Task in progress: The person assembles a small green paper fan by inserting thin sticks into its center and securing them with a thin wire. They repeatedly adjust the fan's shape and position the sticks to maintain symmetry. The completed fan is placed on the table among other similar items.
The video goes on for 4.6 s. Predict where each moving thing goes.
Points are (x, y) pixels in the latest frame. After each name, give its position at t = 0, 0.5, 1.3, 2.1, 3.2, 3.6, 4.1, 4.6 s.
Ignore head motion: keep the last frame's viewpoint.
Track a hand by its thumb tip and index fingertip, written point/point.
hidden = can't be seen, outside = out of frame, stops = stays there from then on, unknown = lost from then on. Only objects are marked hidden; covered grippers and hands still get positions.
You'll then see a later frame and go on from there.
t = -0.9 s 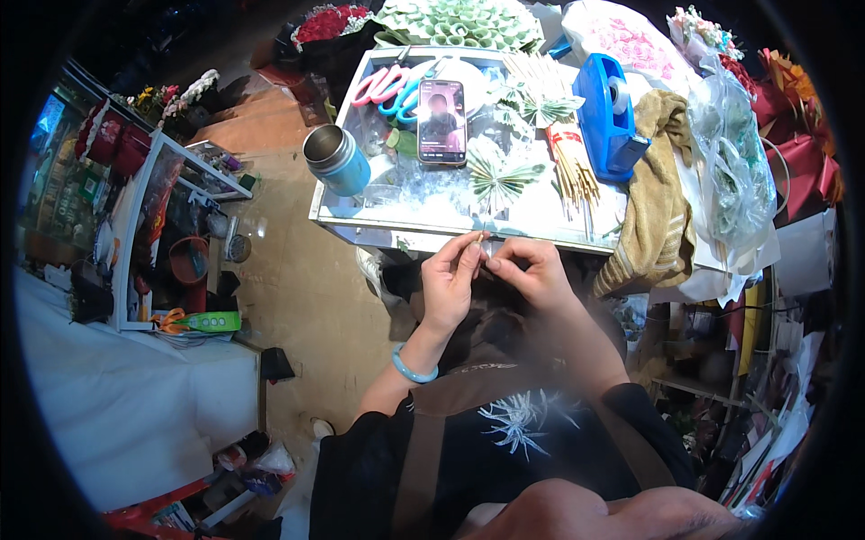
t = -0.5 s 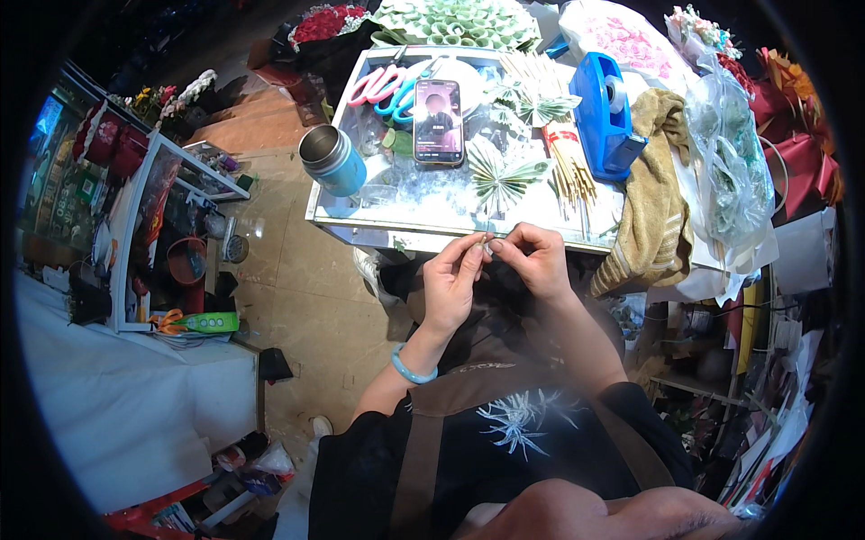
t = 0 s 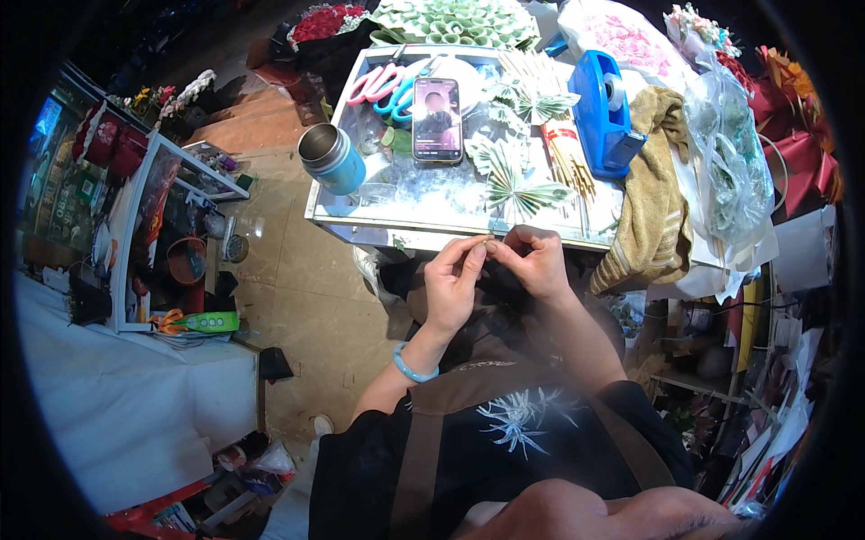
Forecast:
green pleated paper fan on a thin stick: (518, 188) (511, 184) (499, 181) (524, 204) (544, 221) (526, 215) (526, 180) (505, 162)
left hand: (481, 250)/(487, 237) (476, 251)/(484, 240) (475, 255)/(481, 246) (476, 261)/(479, 257) (487, 262)/(487, 255) (485, 267)/(490, 268) (491, 254)/(489, 248) (479, 253)/(476, 241)
right hand: (491, 245)/(502, 251) (499, 251)/(502, 217) (489, 251)/(483, 240) (489, 263)/(492, 259) (498, 255)/(497, 252) (500, 269)/(498, 263) (505, 244)/(506, 241) (495, 228)/(497, 230)

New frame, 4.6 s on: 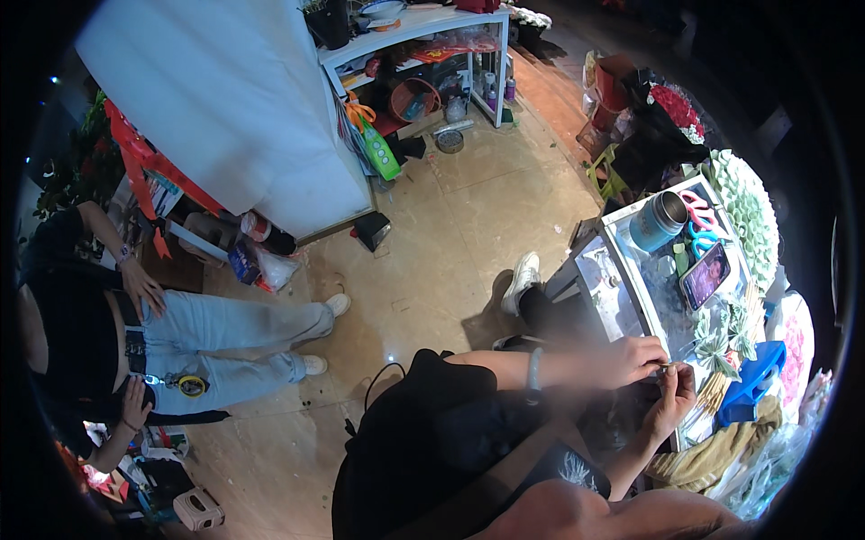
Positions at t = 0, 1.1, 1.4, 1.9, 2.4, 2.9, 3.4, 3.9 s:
green pleated paper fan on a thin stick: (719, 346) (697, 330) (692, 328) (691, 343) (688, 348) (665, 322) (668, 314) (670, 302)
left hand: (654, 369)/(662, 362) (638, 350)/(636, 346) (635, 353)/(629, 350) (632, 366)/(622, 369) (614, 353)/(620, 346) (595, 342)/(601, 334) (590, 340)/(594, 329) (603, 337)/(602, 340)
right hand: (672, 367)/(670, 370) (646, 351)/(642, 350) (640, 355)/(641, 351) (639, 364)/(635, 367) (638, 347)/(635, 340) (619, 332)/(619, 324) (621, 328)/(618, 321) (620, 331)/(617, 328)

